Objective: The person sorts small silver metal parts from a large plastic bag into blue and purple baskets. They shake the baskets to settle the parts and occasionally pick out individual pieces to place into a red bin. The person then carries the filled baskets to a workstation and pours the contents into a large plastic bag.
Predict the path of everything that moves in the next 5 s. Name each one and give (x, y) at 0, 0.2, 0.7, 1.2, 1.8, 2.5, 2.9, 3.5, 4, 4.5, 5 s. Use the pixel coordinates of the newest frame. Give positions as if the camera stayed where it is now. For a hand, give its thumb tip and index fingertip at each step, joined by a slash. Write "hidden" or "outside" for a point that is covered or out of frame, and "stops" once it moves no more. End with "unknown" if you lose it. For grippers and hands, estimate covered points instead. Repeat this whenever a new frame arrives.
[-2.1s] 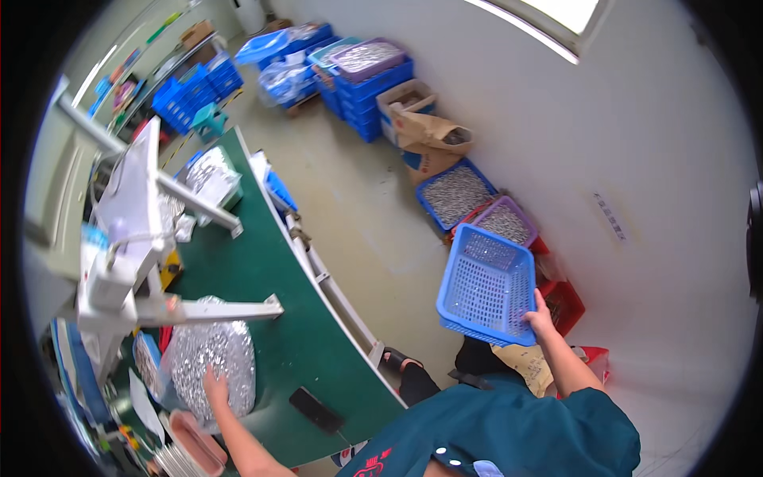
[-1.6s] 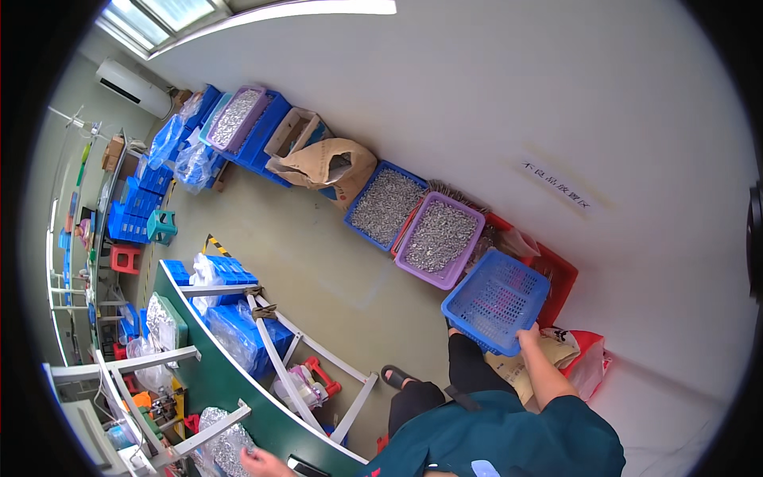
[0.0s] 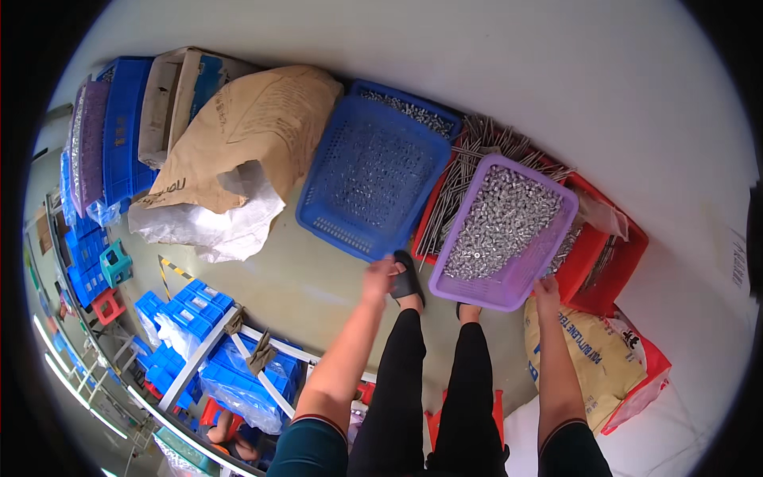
blue perforated plastic basket: (374, 176) (374, 176) (374, 176) (374, 176) (374, 176) (374, 176) (374, 176) (374, 176) (375, 172) (379, 215) (566, 310)
purple plastic basket: (503, 234) (502, 231) (504, 278) (433, 259) (406, 252) (437, 268) (449, 264) (495, 223) (496, 232) stops
left hand: (379, 253)/(379, 260) (455, 241)/(440, 231) (435, 280)/(436, 287) (372, 263)/(388, 266) (363, 253)/(379, 256) (375, 265)/(382, 269) (388, 284)/(389, 288) (448, 221)/(437, 218) (312, 188)/(297, 174) (297, 239)/(291, 233) (507, 341)/(496, 330)
right hand: (535, 283)/(541, 279) (532, 264)/(538, 259) (566, 293)/(569, 282) (492, 228)/(499, 190) (437, 209)/(450, 167) (512, 254)/(512, 230) (516, 277)/(515, 260) (532, 264)/(538, 251) (386, 256)/(396, 243) (410, 303)/(418, 293) (573, 350)/(580, 341)

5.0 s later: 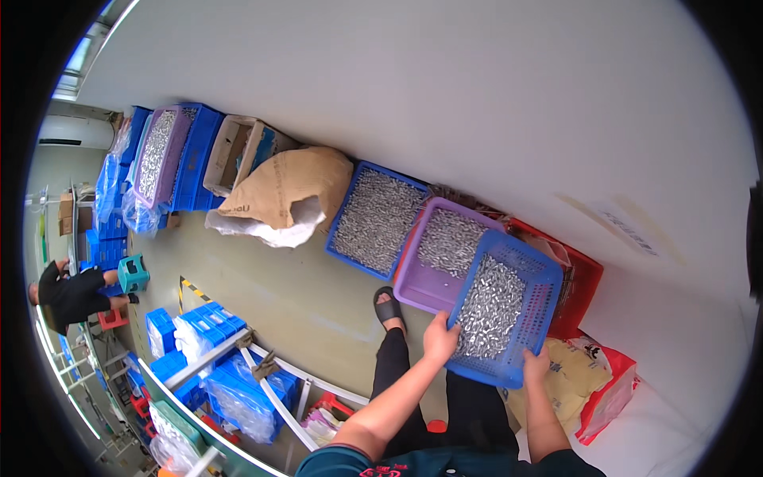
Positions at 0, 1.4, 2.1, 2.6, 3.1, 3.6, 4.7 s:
blue perforated plastic basket: (503, 308) (564, 317) (562, 304) (567, 311) (557, 301) (526, 306) (477, 303)
left hand: (455, 325)/(447, 318) (506, 330)/(500, 342) (510, 318)/(507, 331) (511, 325)/(507, 338) (502, 310)/(501, 321) (478, 322)/(478, 328) (471, 351)/(460, 328)
right hand: (523, 349)/(530, 343) (573, 355)/(578, 348) (566, 347)/(571, 339) (567, 348)/(570, 342) (568, 343)/(570, 337) (546, 349)/(548, 343) (554, 314)/(556, 313)

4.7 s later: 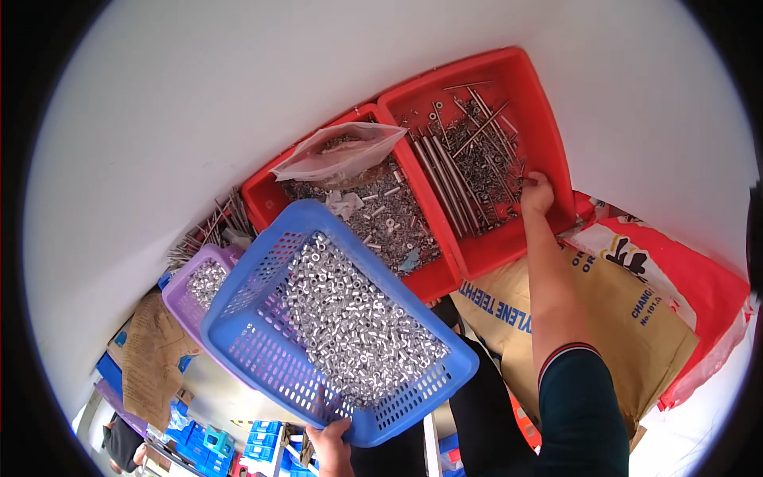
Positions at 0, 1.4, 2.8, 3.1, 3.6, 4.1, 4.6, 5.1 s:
blue perforated plastic basket: (334, 324) (348, 328) outside outside outside hidden hidden hidden
left hand: (345, 425)/(321, 390) (348, 424)/(335, 394) outside outside outside outside outside outside
right hand: (523, 179)/(524, 175) (399, 282)/(398, 257) outside/(534, 458) (523, 467)/(518, 450) outside unknown

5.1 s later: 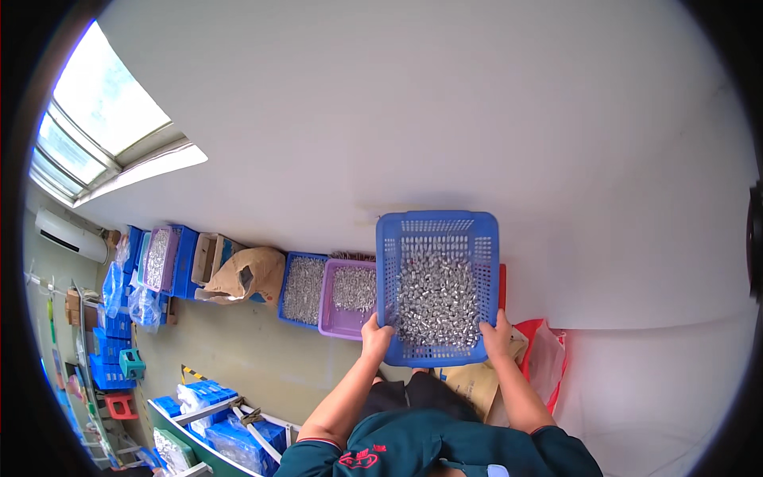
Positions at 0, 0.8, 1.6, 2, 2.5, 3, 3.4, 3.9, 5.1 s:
blue perforated plastic basket: (438, 289) (434, 294) (431, 295) (433, 294) (437, 306) (417, 317) (411, 317) (381, 326) (423, 354)
left hand: (391, 329)/(390, 314) (388, 331)/(385, 316) (387, 335)/(384, 315) (389, 339)/(387, 321) (395, 353)/(391, 330) (381, 366)/(376, 347) (377, 370)/(371, 351) (353, 376)/(346, 355) (388, 315)/(406, 306)
right hand: (485, 323)/(491, 318) (480, 327)/(484, 319) (477, 329)/(480, 320) (482, 323)/(490, 309) (404, 277)/(406, 262) (412, 277)/(411, 274) (424, 278)/(423, 275) (447, 267)/(446, 266) (444, 317)/(435, 304)

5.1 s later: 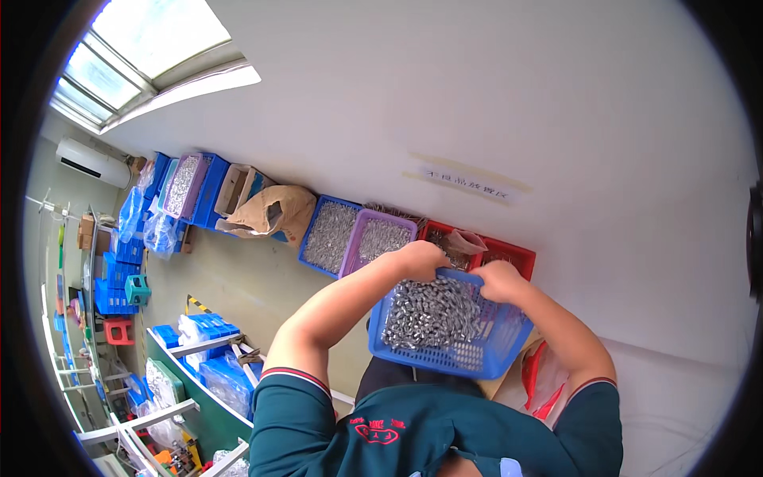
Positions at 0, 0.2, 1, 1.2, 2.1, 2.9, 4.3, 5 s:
blue perforated plastic basket: (451, 324) (466, 306) (470, 270) (472, 272) (459, 272) (451, 285) (447, 289) (451, 281)
left hand: (425, 277)/(444, 271) (440, 228)/(439, 195) (422, 283)/(422, 258) (419, 287)/(419, 261) (414, 287)/(412, 267) (407, 302)/(405, 281) (405, 308)/(410, 285) (406, 292)/(407, 271)
right hand: (480, 291)/(473, 276) (511, 297)/(505, 286) (508, 301)/(507, 289) (509, 311)/(510, 298) (503, 293)/(503, 283) (493, 305)/(493, 293) (497, 311)/(508, 301) (497, 298)/(505, 295)

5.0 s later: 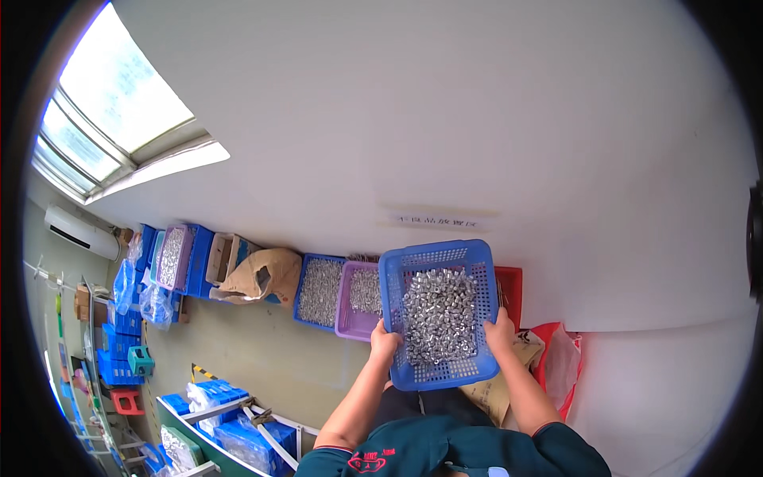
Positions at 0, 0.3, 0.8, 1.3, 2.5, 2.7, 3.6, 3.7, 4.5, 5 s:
blue perforated plastic basket: (439, 315) (448, 319) (449, 320) (443, 319) (433, 315) (435, 320) (432, 325) (433, 325) (378, 338) (421, 318)
left hand: (398, 333)/(396, 314) (405, 346)/(398, 323) (403, 349)/(395, 324) (401, 348)/(395, 329) (404, 346)/(399, 328) (404, 358)/(401, 335) (404, 365)/(400, 344) (404, 364)/(401, 344) (363, 382)/(357, 366) (389, 344)/(381, 338)
right hand: (487, 321)/(495, 317) (498, 331)/(509, 321) (495, 330)/(506, 323) (495, 331)/(504, 324) (483, 312)/(490, 305) (485, 320)/(492, 310) (442, 285)/(443, 281) (442, 281)/(442, 277) (456, 287)/(459, 277) (468, 324)/(466, 316)

